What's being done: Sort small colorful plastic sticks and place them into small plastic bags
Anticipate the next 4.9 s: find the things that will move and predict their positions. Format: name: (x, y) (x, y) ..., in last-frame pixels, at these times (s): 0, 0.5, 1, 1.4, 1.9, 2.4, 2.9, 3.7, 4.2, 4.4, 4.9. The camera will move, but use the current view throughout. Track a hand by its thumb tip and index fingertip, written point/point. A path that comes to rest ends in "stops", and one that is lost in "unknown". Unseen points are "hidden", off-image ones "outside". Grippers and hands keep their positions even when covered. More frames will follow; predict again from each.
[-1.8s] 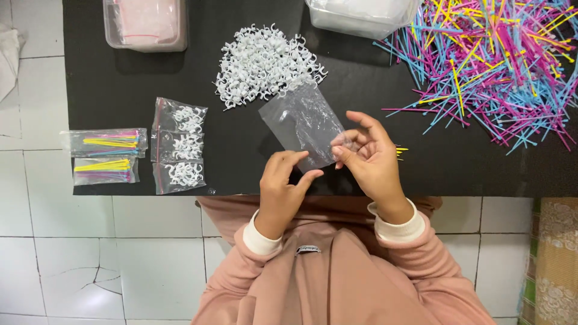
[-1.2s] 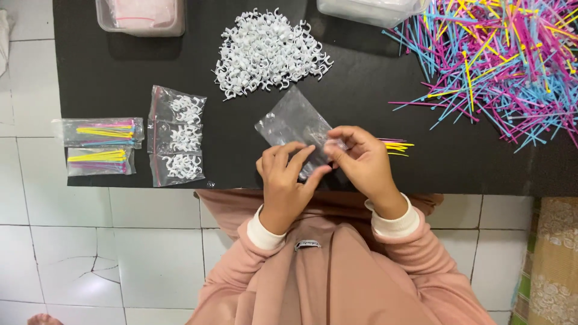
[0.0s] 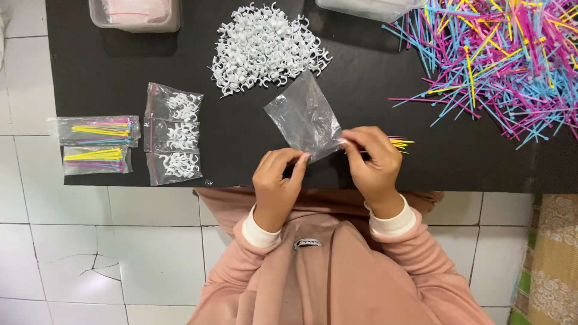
clear plastic bag: (305, 117) (310, 141) (311, 126) (319, 116) (310, 130) (303, 140) (304, 137) (322, 143) (307, 136) (311, 141) (315, 137)
left hand: (306, 153)/(304, 153) (299, 163)/(300, 162) (313, 176)/(306, 154) (296, 151)/(299, 154) (326, 165)/(296, 137) (324, 148)/(322, 127) (323, 143)/(312, 129) (328, 148)/(326, 130) (319, 142)/(296, 112) (327, 153)/(303, 116) (263, 130)/(273, 110)
right hand: (342, 137)/(342, 134) (344, 149)/(343, 150) (348, 152)/(348, 139) (349, 139)/(354, 146) (341, 131)/(350, 131) (326, 137)/(328, 135) (328, 141)/(318, 130) (311, 153)/(319, 133) (315, 162)/(315, 139) (319, 156)/(317, 158) (336, 156)/(332, 161)

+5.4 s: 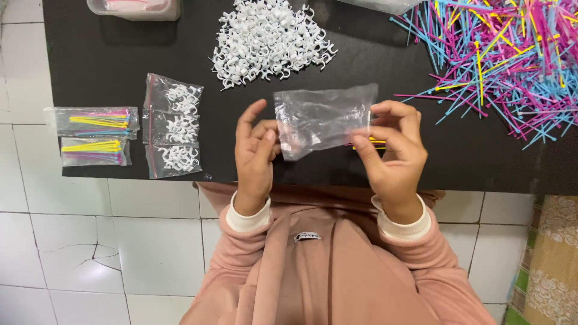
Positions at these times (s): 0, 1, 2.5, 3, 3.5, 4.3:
clear plastic bag: (323, 120) (309, 124) (309, 149) (309, 147) (308, 146) (313, 142)
yellow plastic stick: hidden hidden (372, 147) (370, 148) (374, 147) (342, 144)
left hand: (269, 130)/(260, 105) (265, 119)/(272, 118) (265, 123)/(272, 125) (265, 124)/(273, 127) (264, 124)/(272, 127) (274, 125)/(282, 127)
right hand: (355, 135)/(355, 133) (334, 150)/(335, 153) (387, 137)/(386, 138) (384, 137)/(386, 138) (389, 135)/(388, 135) (369, 158)/(362, 161)

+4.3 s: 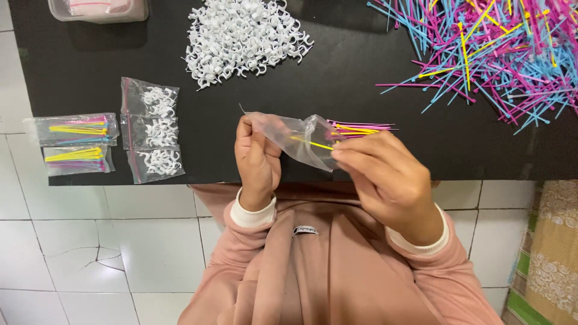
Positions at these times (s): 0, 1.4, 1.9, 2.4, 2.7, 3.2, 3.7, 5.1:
clear plastic bag: (294, 139) (286, 140) (301, 148) (281, 147) (273, 141) (282, 141) (296, 145) (281, 137)
yellow plastic stick: (313, 144) (296, 138) (314, 147) hidden hidden hidden hidden hidden
yellow plastic stick: hidden (360, 141) (323, 156) hidden hidden hidden hidden hidden
left hand: (253, 124)/(261, 125) (233, 129)/(242, 129) (250, 131)/(262, 131) (244, 130)/(250, 123) (226, 130)/(236, 126) (230, 130)/(240, 132) (242, 131)/(253, 132) (229, 136)/(238, 133)
right hand: (342, 157)/(334, 161) (384, 139)/(381, 140) (347, 156)/(343, 159) (375, 141)/(373, 144) (364, 143)/(365, 145) (362, 137)/(367, 142) (372, 155)/(362, 162) (374, 135)/(370, 135)

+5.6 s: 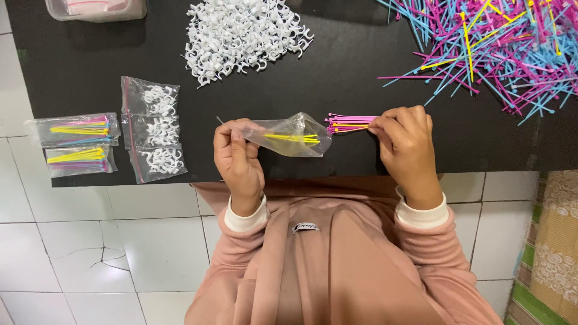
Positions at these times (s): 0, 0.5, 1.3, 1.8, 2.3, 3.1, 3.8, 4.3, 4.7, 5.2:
clear plastic bag: (282, 135) (286, 134) (273, 150) (279, 138) (284, 136) (279, 144) (284, 139) (283, 136) (303, 141) (273, 142)
yellow plastic stick: (353, 128) (361, 144) hidden hidden hidden hidden hidden hidden hidden hidden
yellow plastic stick: hidden (356, 127) (356, 127) (353, 128) (372, 130) hidden hidden hidden hidden hidden
pink plastic stick: hidden hidden hidden hidden hidden (363, 127) (354, 128) (365, 124) (326, 143) hidden
left hand: (232, 131)/(242, 131) (236, 133)/(245, 131) (252, 135)/(260, 127) (228, 135)/(236, 135) (232, 137)/(239, 133) (262, 132)/(268, 130) (233, 135)/(240, 134) (230, 134)/(239, 131) (253, 136)/(263, 134) (243, 130)/(254, 127)
right hand: (372, 124)/(373, 128) (386, 137)/(383, 140) (379, 127)/(377, 125) (372, 122)/(374, 125) (396, 126)/(393, 131) (382, 140)/(379, 140) (373, 123)/(374, 126) (384, 125)/(384, 130) (349, 140)/(350, 147) (385, 126)/(385, 127)

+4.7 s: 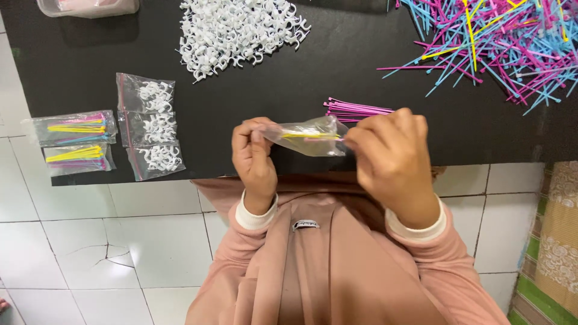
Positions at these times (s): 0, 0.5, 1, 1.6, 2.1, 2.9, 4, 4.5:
clear plastic bag: (303, 136) (273, 138) (285, 130) (286, 130) (281, 129) (289, 140) (290, 132) (302, 138)
pink plastic stick: hidden hidden (356, 111) (360, 114) (367, 116) (312, 153) hidden hidden
pink plastic stick: hidden hidden hidden hidden (359, 111) (359, 111) (363, 140) (327, 146)
left hand: (251, 132)/(262, 131) (242, 126)/(253, 123) (237, 124)/(243, 123) (238, 124)/(243, 125) (230, 127)/(238, 127) (260, 126)/(267, 124) (239, 128)/(249, 126) (260, 127)/(264, 125)
right hand: (349, 135)/(349, 142) (386, 120)/(386, 121) (378, 111)/(381, 113) (384, 116)/(385, 120) (391, 113)/(393, 118) (385, 130)/(380, 129) (396, 138)/(395, 144) (355, 151)/(355, 153)

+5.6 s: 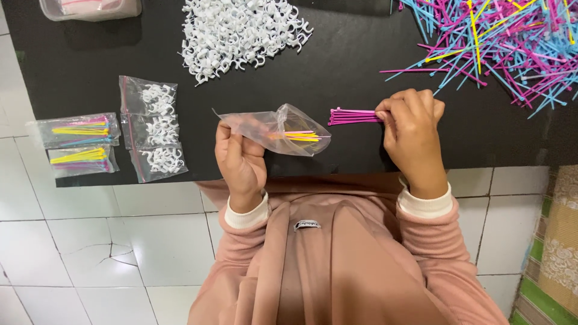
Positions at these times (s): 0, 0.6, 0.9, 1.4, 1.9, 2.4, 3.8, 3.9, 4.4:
clear plastic bag: (278, 130) (276, 130) (281, 130) (301, 140) (285, 137) (290, 134) (278, 137) (267, 135) (276, 137)
pink plastic stick: (357, 111) (359, 109) (365, 125) (324, 142) hidden hidden hidden hidden hidden
left hand: (232, 128)/(238, 125) (230, 129)/(235, 128) (231, 129)/(238, 128) (260, 131)/(264, 129) (250, 127)/(252, 126) (237, 128)/(242, 130) (245, 128)/(248, 127) (244, 126)/(251, 122) (240, 127)/(245, 126)
right hand: (379, 109)/(379, 114) (377, 111)/(380, 117) (385, 123)/(385, 127) (341, 149)/(340, 151) (380, 117)/(382, 114) (375, 113)/(377, 115) (385, 120)/(382, 119) (380, 113)/(384, 113) (364, 109)/(370, 114)

